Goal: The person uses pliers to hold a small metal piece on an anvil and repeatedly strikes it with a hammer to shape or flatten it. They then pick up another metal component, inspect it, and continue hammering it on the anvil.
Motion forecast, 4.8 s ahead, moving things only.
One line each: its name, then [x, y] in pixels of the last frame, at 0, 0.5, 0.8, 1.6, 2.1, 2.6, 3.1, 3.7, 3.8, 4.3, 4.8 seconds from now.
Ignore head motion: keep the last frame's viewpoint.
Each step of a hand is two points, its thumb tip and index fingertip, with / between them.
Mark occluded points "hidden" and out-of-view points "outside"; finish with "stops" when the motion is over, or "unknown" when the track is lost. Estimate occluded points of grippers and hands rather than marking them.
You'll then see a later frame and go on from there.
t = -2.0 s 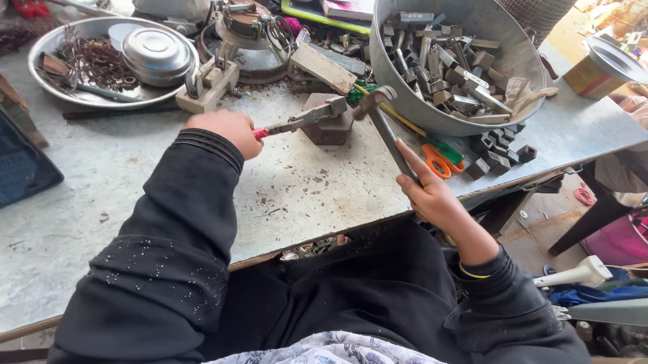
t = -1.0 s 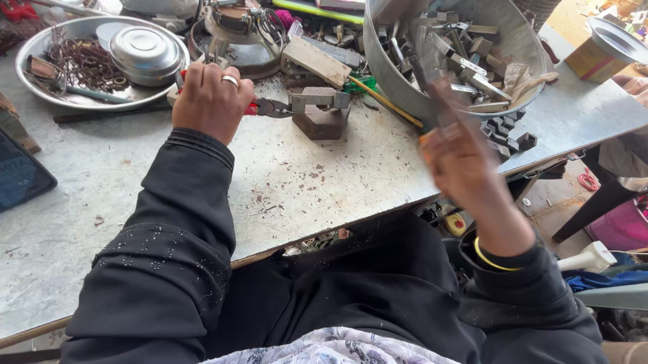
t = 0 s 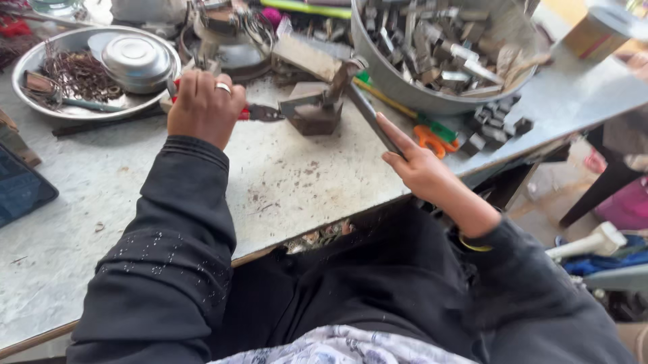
red-handled pliers: [250, 112] [251, 113] [252, 111] [263, 130] [267, 133] [282, 146] [287, 154] [290, 156] [292, 156] [292, 155] [301, 156]
hammer: [370, 113] [355, 110] [384, 107] [445, 73] [384, 111] [394, 130] stops
flat metal latch bar: [302, 102] [301, 104] [303, 90] [312, 102] [315, 107] [348, 137] [355, 155] [357, 155] [358, 154] [353, 160] [358, 150]
square metal cap: [330, 98] [328, 97] [327, 76] [326, 95] [330, 99] [370, 130] [376, 153] [382, 156] [383, 155] [382, 161] [387, 155]
left hand: [226, 89]/[227, 89] [226, 95]/[228, 92] [233, 100]/[229, 103] [274, 141]/[260, 159] [276, 148]/[258, 161] [281, 151]/[275, 140] [283, 157]/[277, 147] [288, 156]/[278, 146] [290, 157]/[280, 146] [289, 151]/[283, 135] [297, 159]/[287, 150]
right hand: [387, 159]/[384, 117] [374, 159]/[372, 118] [394, 158]/[401, 111] [431, 142]/[457, 99] [397, 150]/[393, 117] [368, 158]/[386, 114] [376, 162]/[377, 140] [380, 165]/[386, 143] [380, 162]/[386, 139] [371, 173]/[373, 149] [373, 164]/[388, 143]

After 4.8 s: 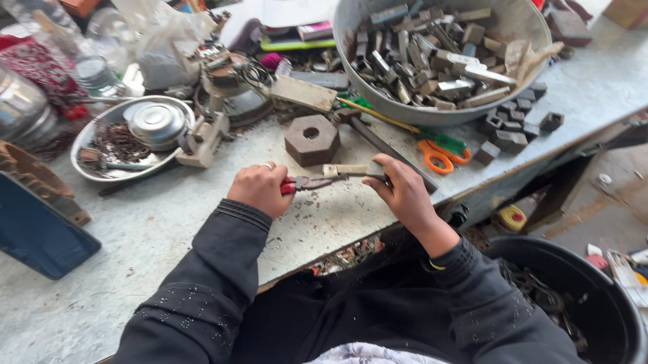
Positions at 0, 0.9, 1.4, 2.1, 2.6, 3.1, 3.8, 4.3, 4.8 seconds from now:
red-handled pliers: [296, 184] [290, 180] [290, 183] [303, 207] [298, 189] [300, 186] [300, 185] [306, 183] [308, 183]
flat metal latch bar: [347, 170] [345, 175] [348, 175] [363, 205] [359, 177] [358, 173] stops
square metal cap: [376, 171] [376, 186] [381, 182] [388, 205] [388, 178] [392, 172] stops
left hand: [291, 188]/[281, 181] [275, 169]/[272, 167] [279, 181]/[275, 176] [296, 198]/[293, 196] [288, 189]/[282, 185] [293, 192]/[290, 165] [295, 195]/[293, 160] [290, 185]/[298, 167] [298, 205]/[302, 168]
right hand: [363, 182]/[375, 159] [360, 199]/[366, 181] [370, 191]/[366, 178] [390, 213]/[372, 205] [385, 181]/[370, 174] [378, 173]/[373, 168] stops

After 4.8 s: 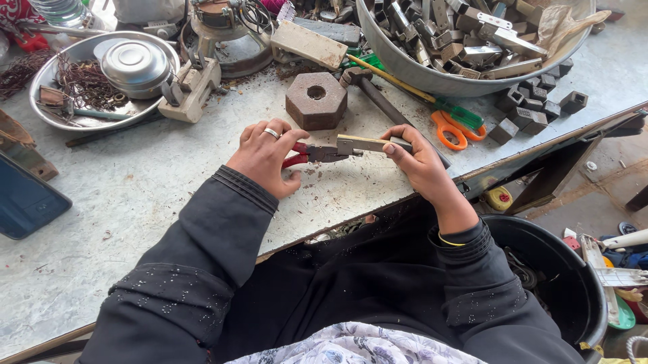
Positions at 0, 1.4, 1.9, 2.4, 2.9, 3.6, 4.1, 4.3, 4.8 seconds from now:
red-handled pliers: [308, 153] [303, 155] [260, 119] [254, 120] stops
hammer: [390, 108] [390, 108] [390, 110] [389, 106] [353, 92] [361, 86] [351, 88] [417, 37] [366, 79]
flat metal latch bar: [362, 143] [362, 142] [305, 85] [294, 89] [291, 90] [296, 91] [293, 93] [298, 95] [295, 91]
square metal cap: [401, 146] [398, 143] [334, 72] [322, 79] [318, 79] [324, 78] [320, 84] [326, 85] [322, 78]
left hand: [295, 177]/[302, 136] [299, 157]/[284, 142] [248, 123]/[235, 123] [232, 123]/[229, 124] [237, 123]/[230, 125] [235, 121]/[229, 123] [240, 117]/[231, 121] [243, 118]/[232, 119] [234, 123]/[228, 124]
right hand: [384, 146]/[383, 139] [393, 140]/[383, 132] [393, 141]/[405, 116] [400, 129]/[406, 96] [375, 133]/[366, 97] [383, 122]/[374, 81] [372, 126]/[367, 81] [418, 84]/[421, 37] [386, 125]/[383, 82]

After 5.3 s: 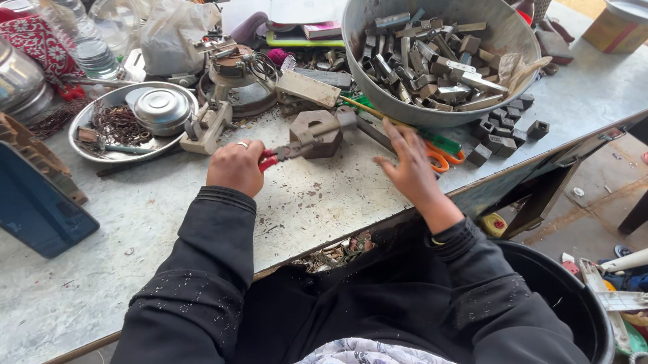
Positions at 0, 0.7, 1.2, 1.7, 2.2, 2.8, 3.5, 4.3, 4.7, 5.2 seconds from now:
red-handled pliers: [275, 156] [297, 172] [297, 172] [292, 167] [296, 175] [306, 170] [306, 188] [306, 182] [304, 180] [289, 181]
flat metal latch bar: [321, 129] [346, 158] [347, 158] [343, 157] [345, 166] [352, 156] [358, 184] [358, 169] [355, 170] [342, 182]
square metal cap: [346, 119] [375, 159] [378, 157] [373, 158] [376, 168] [383, 159] [390, 182] [386, 165] [387, 167] [375, 183]
left hand: [264, 155]/[257, 155] [289, 171]/[280, 167] [286, 167]/[281, 165] [283, 163]/[276, 159] [282, 167]/[281, 165] [289, 171]/[287, 168] [301, 188]/[294, 174] [295, 181]/[294, 171] [299, 181]/[290, 171] [276, 170]/[279, 163]
right hand: [375, 160]/[385, 121] [370, 172]/[373, 150] [375, 169]/[374, 148] [371, 173]/[371, 151] [365, 181]/[367, 155] [370, 171]/[379, 150] [387, 196]/[377, 175] [374, 180]/[380, 147] [373, 179]/[381, 157] [372, 195]/[374, 175]

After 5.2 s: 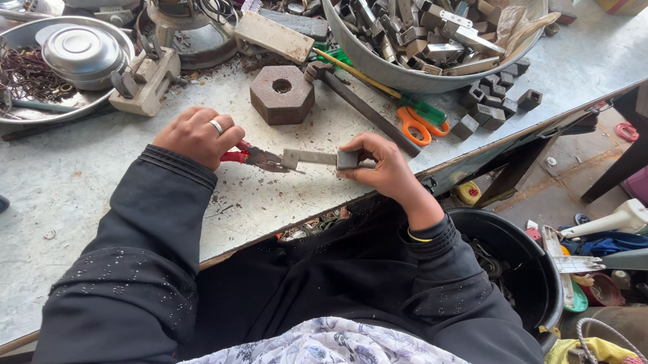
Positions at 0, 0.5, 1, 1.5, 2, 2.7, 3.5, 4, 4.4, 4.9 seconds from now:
red-handled pliers: [248, 155] [208, 124] [210, 115] [213, 119] [193, 105] [190, 101] [189, 97] [190, 100] [196, 102] [196, 103]
flat metal latch bar: [311, 157] [268, 100] [266, 87] [276, 93] [235, 68] [252, 54] hidden hidden hidden hidden
square metal cap: [348, 159] [371, 135] [519, 106] hidden hidden hidden hidden hidden hidden hidden
left hand: [232, 141]/[236, 132] [197, 120]/[189, 115] [198, 126]/[193, 104] [202, 129]/[199, 102] [189, 117]/[191, 91] [189, 108]/[190, 89] [194, 111]/[188, 71] [195, 111]/[184, 71] [198, 117]/[189, 72] [199, 118]/[190, 72]
right hand: [344, 172]/[347, 149] [355, 145]/[368, 121] [503, 106]/[522, 119] [501, 90]/[510, 75] [234, 43]/[215, 0] [250, 61]/[247, 44] outside [411, 34]/[417, 32] [413, 70]/[410, 55] [433, 16]/[436, 15]

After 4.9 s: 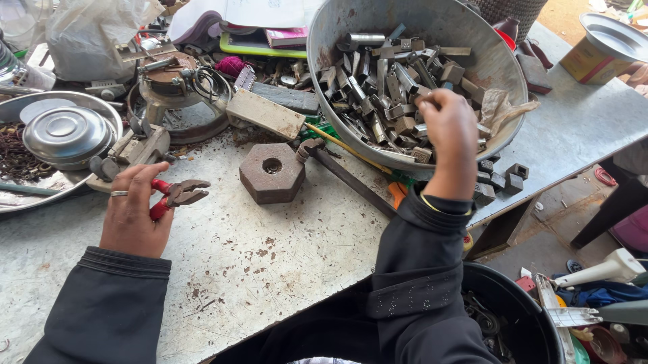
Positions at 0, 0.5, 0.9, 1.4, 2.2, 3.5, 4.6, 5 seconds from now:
brass-toned metal latch bar with square cap: hidden hidden [424, 118] [380, 91] [288, 132] [269, 148] [274, 146] [274, 147]
right hand: [420, 104]/[424, 102] [402, 151]/[413, 145] [425, 93]/[431, 99] [417, 101]/[411, 72] [304, 130]/[309, 105] [295, 140]/[300, 118] stops

